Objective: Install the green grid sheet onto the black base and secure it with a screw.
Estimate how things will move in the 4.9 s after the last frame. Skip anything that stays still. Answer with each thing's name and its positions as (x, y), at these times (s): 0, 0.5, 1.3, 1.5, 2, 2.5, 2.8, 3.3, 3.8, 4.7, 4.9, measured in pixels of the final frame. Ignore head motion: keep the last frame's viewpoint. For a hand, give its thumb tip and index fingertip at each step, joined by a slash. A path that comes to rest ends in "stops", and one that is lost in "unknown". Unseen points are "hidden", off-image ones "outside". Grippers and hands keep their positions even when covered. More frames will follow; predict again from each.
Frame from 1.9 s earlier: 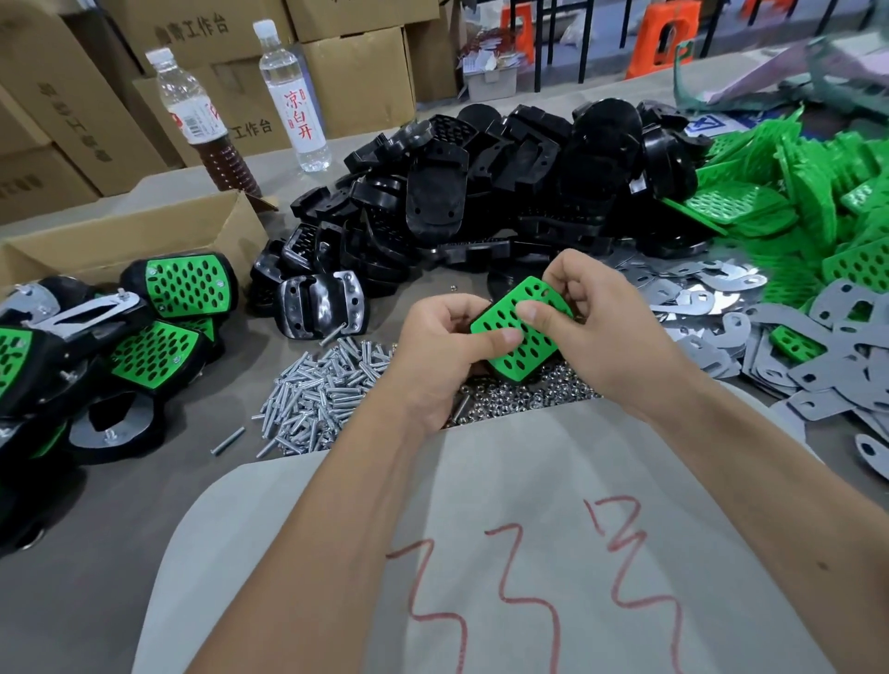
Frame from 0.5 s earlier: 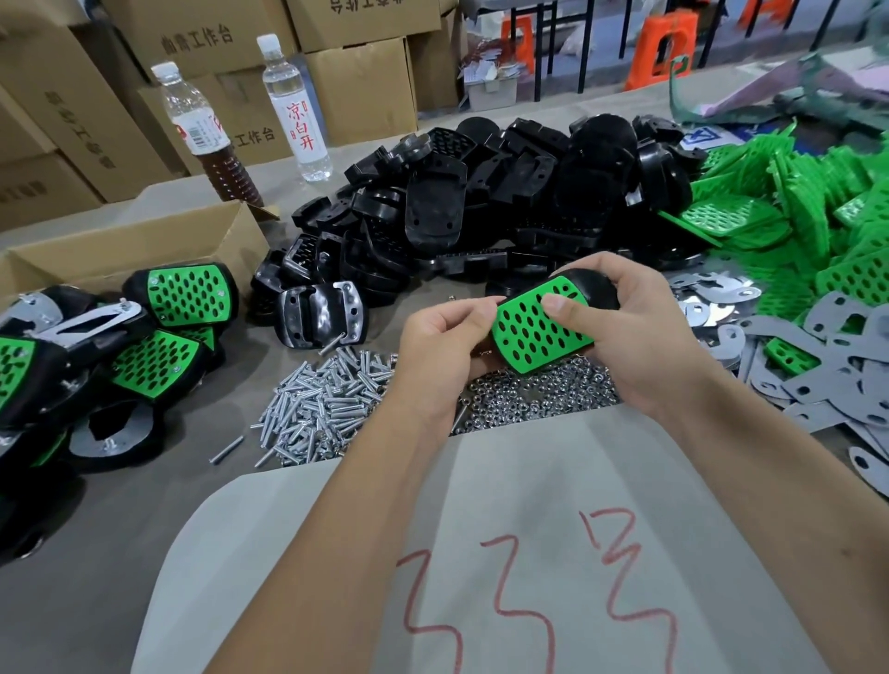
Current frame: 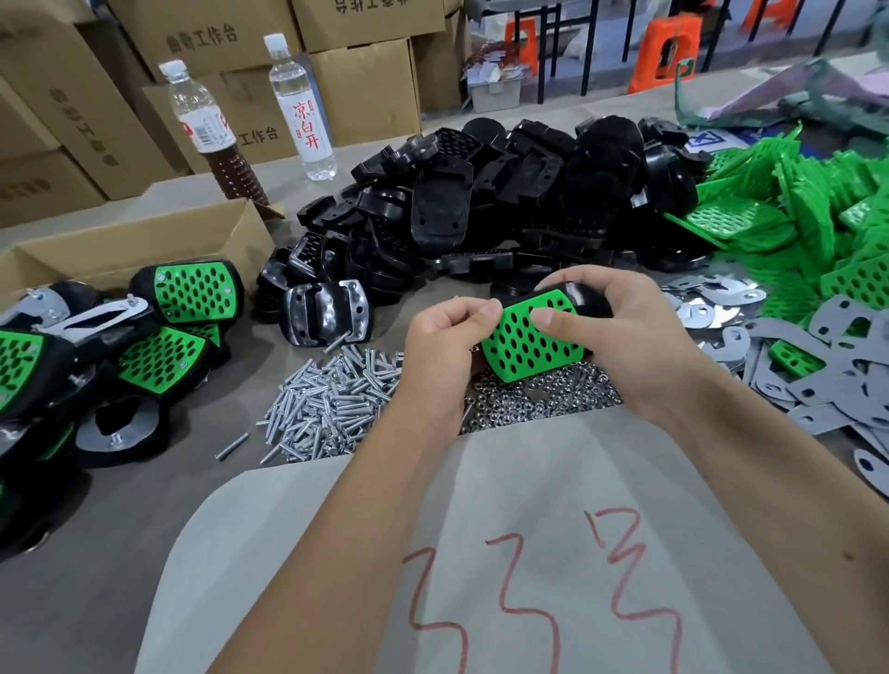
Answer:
green perforated grid sheet: (532, 335) (533, 337) (511, 319) (513, 300) (507, 300) (496, 308) (500, 299) (510, 284) (530, 310) (523, 332) (522, 330)
black plastic base: (545, 329) (546, 330) (531, 319) (551, 306) (548, 304) (542, 304) (537, 304) (540, 294) (547, 308) (534, 330) (534, 331)
left hand: (496, 310)/(510, 324) (508, 306)/(509, 314) (479, 283)/(474, 287) (501, 278)/(493, 286) (517, 308)/(513, 292) (498, 314)/(509, 305) (511, 312)/(513, 299) (512, 322)/(532, 324) (490, 293)/(481, 285) (500, 285)/(526, 317) (499, 276)/(522, 308)
right hand: (527, 315)/(539, 295) (530, 312)/(536, 295) (551, 315)/(519, 293) (545, 295)/(532, 280) (535, 295)/(539, 274) (542, 291)/(534, 279) (523, 303)/(524, 284) (513, 302)/(535, 280) (553, 282)/(550, 275) (543, 262)/(520, 296) (548, 281)/(518, 298)

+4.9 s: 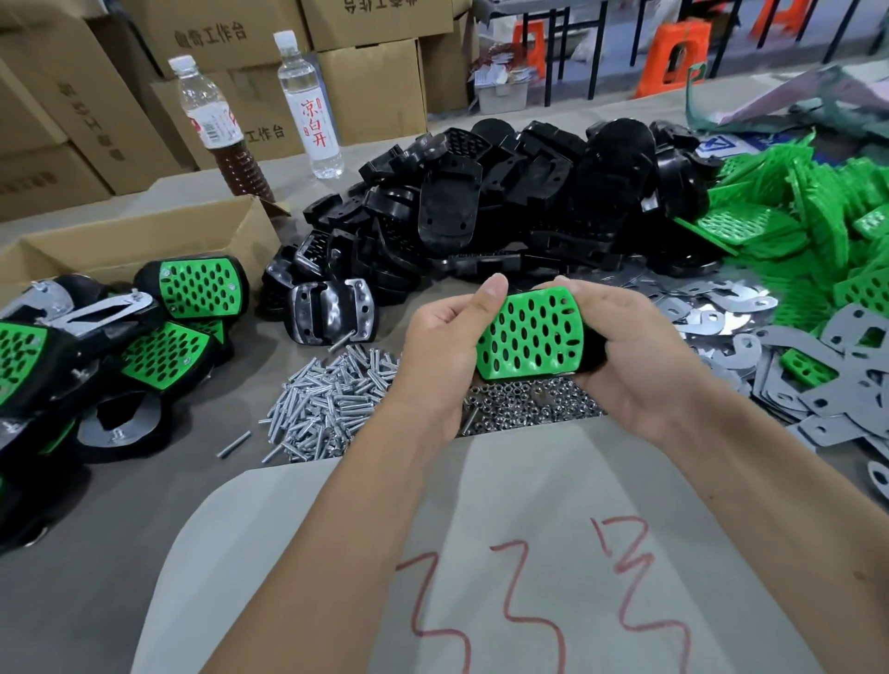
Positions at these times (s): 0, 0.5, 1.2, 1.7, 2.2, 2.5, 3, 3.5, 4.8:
green perforated grid sheet: (529, 333) (548, 332) (539, 349) (548, 333) (528, 325) (525, 323) (516, 327) (508, 331) (520, 330)
black plastic base: (542, 335) (534, 336) (550, 353) (552, 343) (536, 336) (532, 331) (522, 334) (515, 337) (530, 338)
left hand: (507, 279)/(530, 312) (524, 277)/(534, 315) (516, 323)/(508, 308) (515, 317)/(512, 309) (490, 314)/(495, 306) (500, 301)/(499, 287) (509, 289)/(502, 286) (497, 284)/(492, 295) (502, 285)/(504, 299)
right hand: (556, 285)/(526, 301) (566, 284)/(536, 285) (537, 313)/(546, 300) (549, 300)/(560, 278) (560, 313)/(552, 278) (539, 311)/(567, 287) (557, 303)/(548, 291) (530, 315)/(538, 288) (523, 332)/(534, 322)

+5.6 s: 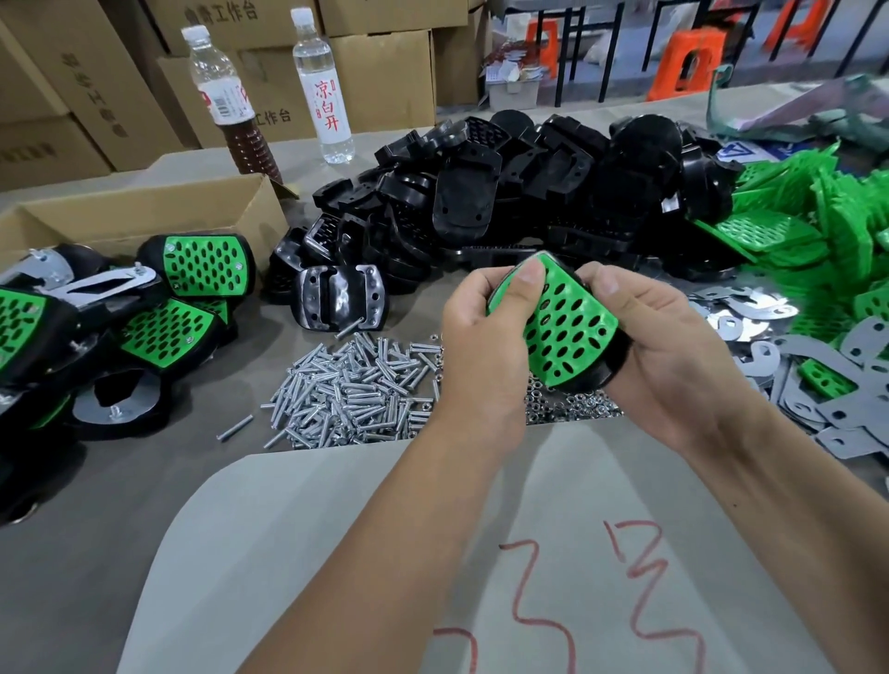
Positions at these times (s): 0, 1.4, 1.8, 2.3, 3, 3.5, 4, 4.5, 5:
green perforated grid sheet: (554, 318) (537, 334) (553, 338) (545, 357) (548, 364) (551, 365) (551, 360) (559, 358) (546, 348)
black plastic base: (560, 327) (532, 337) (547, 340) (542, 354) (542, 358) (546, 359) (542, 352) (553, 348) (546, 338)
left hand: (532, 269)/(540, 281) (519, 299)/(517, 318) (495, 282)/(527, 317) (523, 321)/(535, 336) (514, 327)/(527, 343) (508, 324)/(521, 343) (510, 353)/(515, 339) (533, 375)/(517, 326) (520, 370)/(513, 321)
right hand: (590, 274)/(550, 307) (539, 312)/(568, 315) (548, 315)/(566, 311) (534, 334)/(538, 314) (527, 344)/(530, 322) (529, 342)/(532, 322) (530, 340)/(540, 319) (539, 333)/(550, 316) (520, 331)/(549, 282)

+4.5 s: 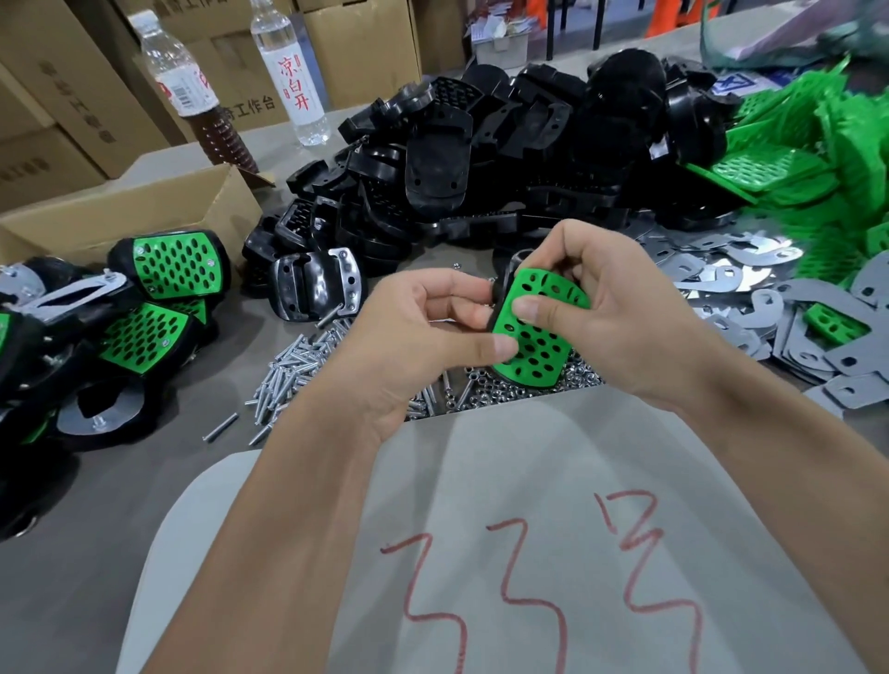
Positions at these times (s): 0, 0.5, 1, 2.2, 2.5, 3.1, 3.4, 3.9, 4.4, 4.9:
green perforated grid sheet: (539, 328) (526, 319) (531, 310) (499, 333) (495, 333) (511, 334) (496, 333) (493, 323) (504, 337) (495, 343)
black plastic base: (532, 318) (526, 308) (532, 294) (497, 318) (491, 317) (506, 319) (489, 321) (485, 310) (489, 337) (485, 342)
left hand: (512, 348)/(496, 298) (501, 344)/(491, 293) (502, 340)/(498, 285) (478, 296)/(483, 288) (470, 298)/(475, 299) (496, 316)/(488, 292) (482, 324)/(472, 297) (478, 312)/(468, 287) (467, 276)/(478, 312) (435, 257)/(445, 308)
right hand: (515, 303)/(525, 284) (496, 303)/(523, 248) (509, 283)/(519, 265) (507, 296)/(488, 274) (519, 283)/(487, 282) (526, 282)/(495, 262) (510, 299)/(482, 273) (509, 296)/(489, 272) (495, 308)/(480, 319) (483, 316)/(475, 330)

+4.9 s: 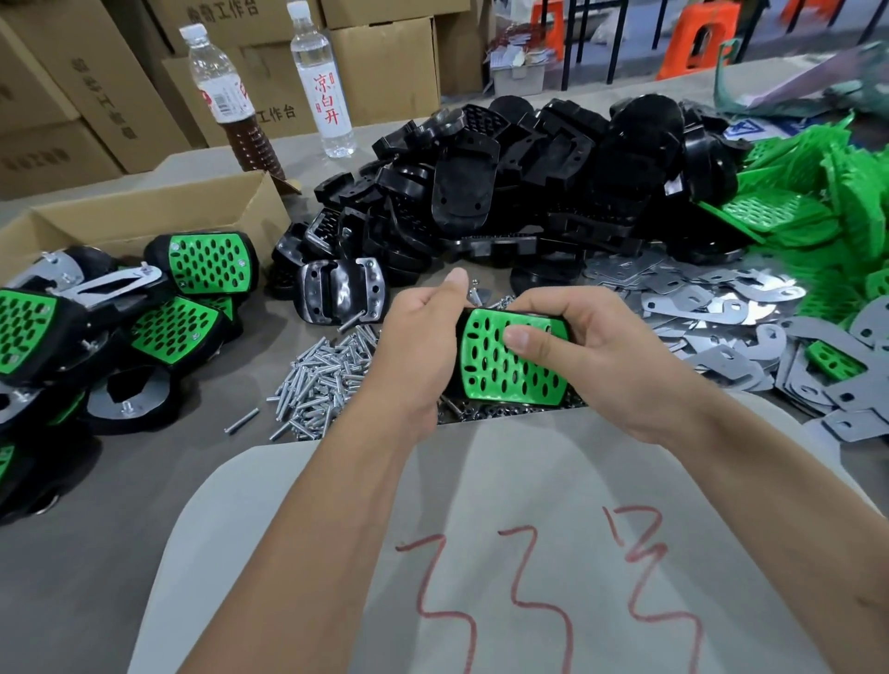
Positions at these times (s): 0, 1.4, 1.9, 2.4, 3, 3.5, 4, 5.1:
green perforated grid sheet: (515, 357) (537, 338) (497, 303) (664, 263) (581, 295) (604, 287) (597, 282) (541, 318)
black plastic base: (506, 356) (522, 339) (481, 314) (470, 306) (479, 317) (460, 301) (473, 309) (524, 324)
left hand: (462, 272)/(470, 321) (490, 270)/(517, 307) (449, 269)/(474, 294) (411, 272)/(446, 286) (469, 312)/(465, 289) (431, 289)/(439, 282) (430, 274)/(453, 290) (465, 298)/(493, 285)
right hand: (506, 331)/(497, 343) (527, 312)/(517, 314) (488, 323)/(523, 277) (682, 218)/(666, 230) (568, 275)/(576, 258) (627, 226)/(541, 236) (636, 208)/(547, 253) (517, 306)/(542, 284)

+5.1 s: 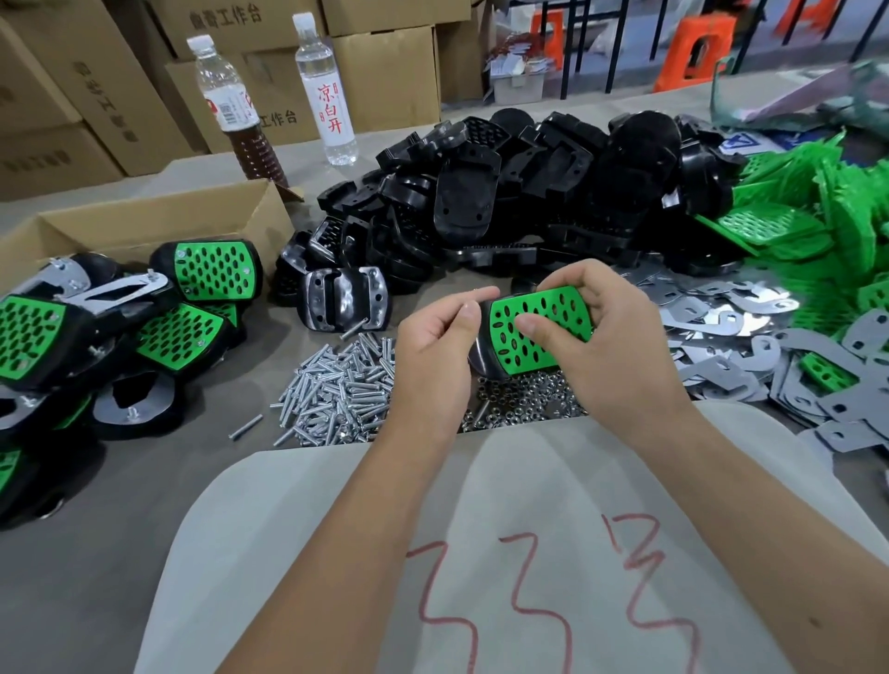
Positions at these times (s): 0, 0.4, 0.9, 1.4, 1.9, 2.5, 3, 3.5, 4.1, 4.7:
green perforated grid sheet: (540, 329) (526, 331) (519, 336) (519, 336) (517, 339) (512, 338) (513, 343) (513, 344) stops
black plastic base: (524, 335) (509, 333) (504, 340) (503, 342) (500, 346) (496, 347) (498, 350) (499, 351) (496, 359) (493, 356)
left hand: (466, 308)/(494, 297) (502, 348)/(494, 302) (496, 351)/(487, 322) (484, 306)/(504, 331) (447, 275)/(473, 339) (435, 281)/(489, 322) (467, 273)/(489, 332) (448, 276)/(473, 335) (446, 276)/(473, 331) (461, 286)/(487, 334)
right hand: (517, 318)/(542, 296) (505, 317)/(536, 293) (509, 335)/(526, 318) (504, 332)/(530, 324) (511, 332)/(525, 326) (503, 336)/(527, 326) (505, 334)/(531, 332) (502, 341)/(530, 332) (504, 350)/(528, 337) (499, 344)/(532, 338)

